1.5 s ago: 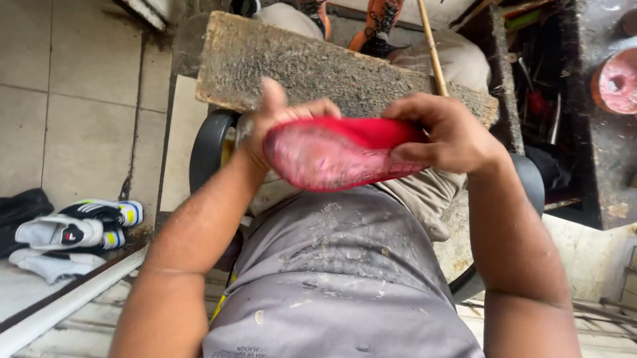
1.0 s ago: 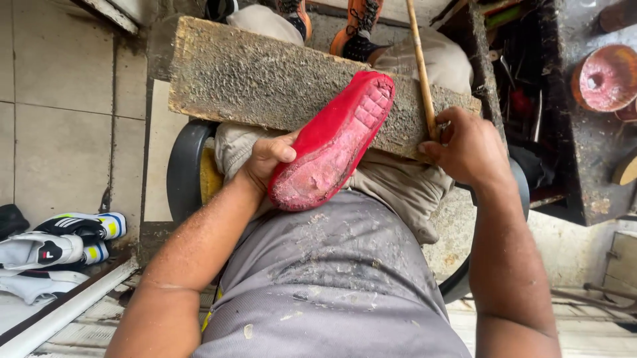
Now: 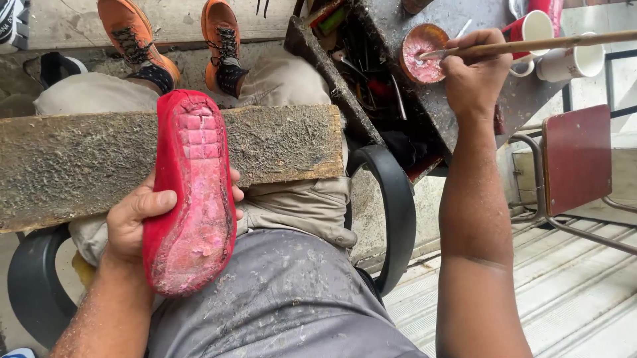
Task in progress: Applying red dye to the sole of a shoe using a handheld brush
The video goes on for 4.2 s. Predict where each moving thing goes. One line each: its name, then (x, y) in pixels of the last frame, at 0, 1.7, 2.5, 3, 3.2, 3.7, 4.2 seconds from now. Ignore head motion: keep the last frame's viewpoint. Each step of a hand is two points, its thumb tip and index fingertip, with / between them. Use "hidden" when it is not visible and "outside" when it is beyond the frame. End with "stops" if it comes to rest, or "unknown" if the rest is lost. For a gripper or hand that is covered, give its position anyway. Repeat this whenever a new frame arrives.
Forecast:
red flat shoe: (190, 193) (203, 213) (209, 227) (207, 232) (208, 231) (210, 227) (214, 225)
long wooden-handled brush: (532, 45) (433, 73) (335, 200) (354, 216) (357, 209) (342, 209) (332, 222)
left hand: (170, 202)/(218, 161) (187, 207)/(224, 167) (204, 232)/(243, 185) (200, 221)/(238, 175) (205, 219)/(240, 183) (212, 213)/(242, 179) (212, 210)/(240, 178)
right hand: (451, 62)/(460, 46) (439, 108)/(446, 78) (277, 186)/(307, 165) (266, 188)/(299, 176) (269, 178)/(299, 169) (255, 184)/(287, 172) (248, 211)/(273, 205)

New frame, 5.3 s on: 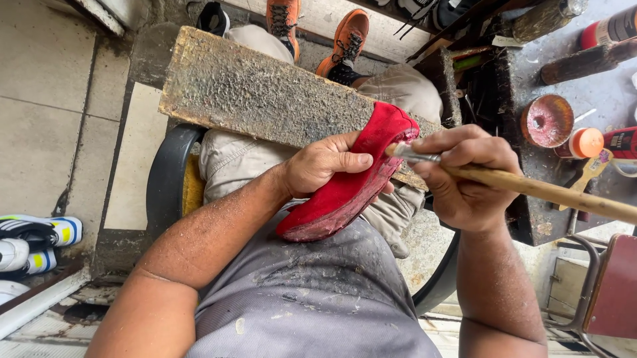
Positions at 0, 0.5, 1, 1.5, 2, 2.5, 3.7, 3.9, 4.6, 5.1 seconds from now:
red flat shoe: (356, 178) (354, 176) (353, 179) (352, 181) (349, 179) (349, 178) (336, 164) (338, 165) (350, 174) (351, 175)
long wooden-handled brush: (520, 184) (504, 215) (526, 177) (532, 156) (518, 156) (528, 125) outside outside (473, 204) (482, 189)
left hand: (368, 161)/(393, 150) (366, 160)/(392, 148) (367, 163)/(393, 151) (367, 164)/(391, 154) (359, 159)/(388, 145) (357, 157)/(386, 145) (334, 154)/(364, 156) (338, 155)/(365, 153) (342, 170)/(371, 160) (343, 175)/(373, 164)
right hand: (420, 165)/(449, 162) (400, 189)/(416, 186) (439, 144)/(477, 147) (448, 136)/(483, 136) (416, 157)/(442, 149) (443, 122)/(473, 119) (580, 112)/(590, 115) (590, 120)/(599, 119) (397, 188)/(412, 186) (410, 174)/(425, 172)

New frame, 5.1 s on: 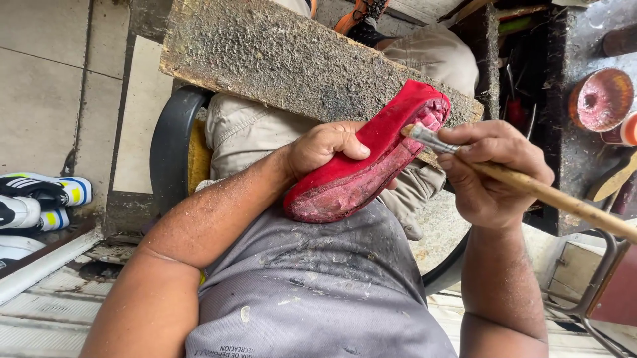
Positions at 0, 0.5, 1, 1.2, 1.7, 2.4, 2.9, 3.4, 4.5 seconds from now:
red flat shoe: (370, 156) (369, 155) (367, 160) (368, 158) (368, 162) (373, 158) (382, 160) (379, 138) (402, 124)
long wooden-handled brush: (527, 185) (501, 217) (525, 186) (521, 203) (564, 158) (567, 167) outside outside (509, 246)
left hand: (362, 156)/(396, 145) (361, 153)/(393, 142) (365, 159)/(396, 145) (365, 158)/(399, 141) (366, 163)/(395, 156) (370, 159)/(404, 136) (354, 167)/(401, 147) (357, 139)/(397, 130) (363, 146)/(402, 111)
right hand: (441, 161)/(460, 160) (413, 183)/(428, 187) (435, 153)/(451, 160) (428, 167)/(435, 175) (473, 123)/(496, 128) (444, 160)/(466, 157) outside outside (423, 202)/(443, 201)

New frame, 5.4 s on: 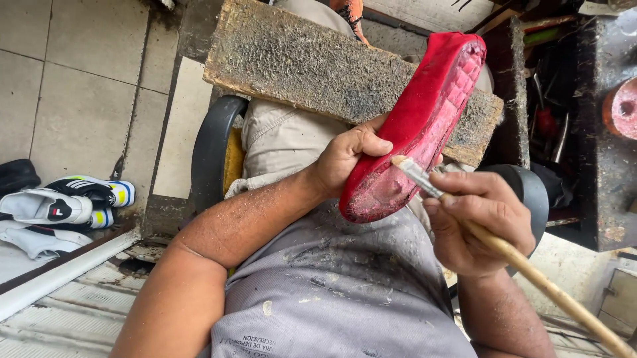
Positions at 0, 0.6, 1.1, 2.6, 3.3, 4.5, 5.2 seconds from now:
red flat shoe: (416, 129) (418, 136) (415, 156) (410, 144) (407, 151) (403, 140) (405, 140)
long wooden-handled brush: (518, 261) (529, 251) (571, 222) (491, 247) (582, 174) outside outside
left hand: (390, 152)/(427, 119) (381, 157)/(416, 126) (377, 171)/(431, 142) (378, 161)/(420, 128) (370, 163)/(420, 133) (375, 129)/(415, 116) (378, 130)/(411, 123)
right hand: (428, 206)/(444, 209) (452, 195)/(465, 199) (490, 174)/(497, 182) (407, 209)/(422, 215) (485, 150)/(511, 152) outside outside

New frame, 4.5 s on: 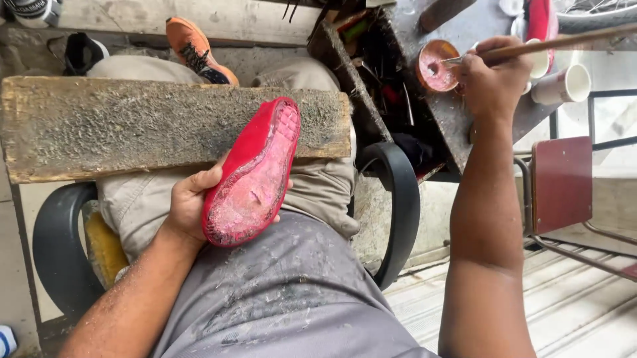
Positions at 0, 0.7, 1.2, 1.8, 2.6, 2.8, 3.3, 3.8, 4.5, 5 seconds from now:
red flat shoe: (253, 173) (258, 170) (269, 156) (265, 155) (255, 155) (252, 155) (260, 158) (262, 157) (261, 155) (258, 153)
long wooden-handled brush: (542, 45) (498, 63) (370, 221) (382, 199) (344, 260) (343, 243) (368, 185) (376, 183) (364, 164) (341, 209)
left hand: (216, 176)/(257, 145) (225, 173)/(259, 152) (239, 161)/(275, 155) (238, 172)/(268, 148) (242, 167)/(267, 158) (238, 170)/(266, 156) (239, 173)/(264, 150) (239, 174)/(265, 153) (239, 173)/(266, 153) (245, 163)/(268, 150)
right hand: (469, 59)/(477, 52) (472, 49)/(486, 55) (297, 219)/(314, 210) (308, 182)/(328, 178) (275, 255)/(282, 255) (276, 238)/(291, 234) (307, 173)/(327, 166) (309, 173)/(329, 167) (304, 165)/(325, 157) (281, 215)/(297, 203)

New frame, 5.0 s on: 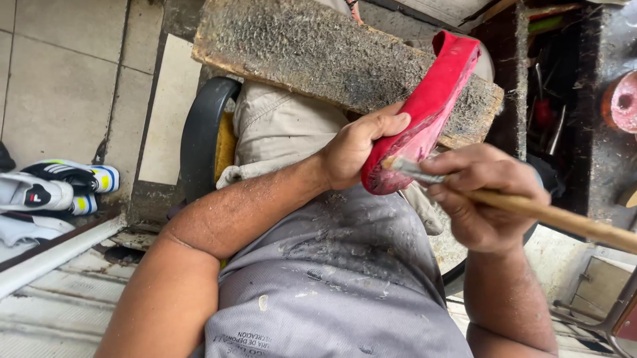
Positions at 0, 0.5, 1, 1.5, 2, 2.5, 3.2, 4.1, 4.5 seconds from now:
red flat shoe: (423, 114) (422, 96) (420, 87) (418, 95) (418, 106) (406, 110) (402, 80) (412, 71) (435, 111)
long wooden-handled brush: (518, 205) (517, 211) (525, 181) (537, 173) (560, 147) (562, 182) outside outside (619, 139)
left hand: (406, 119)/(432, 115) (413, 96)/(434, 89) (411, 87)/(434, 70) (408, 93)/(434, 75) (392, 105)/(412, 84) (383, 107)/(403, 99) (351, 151)/(359, 34) (404, 127)/(389, 30) (423, 169)/(442, 71)
right hand: (438, 183)/(463, 178) (433, 201)/(469, 192) (453, 163)/(495, 165) (454, 151)/(499, 152) (461, 128)/(494, 135) (417, 162)/(448, 159) outside unknown

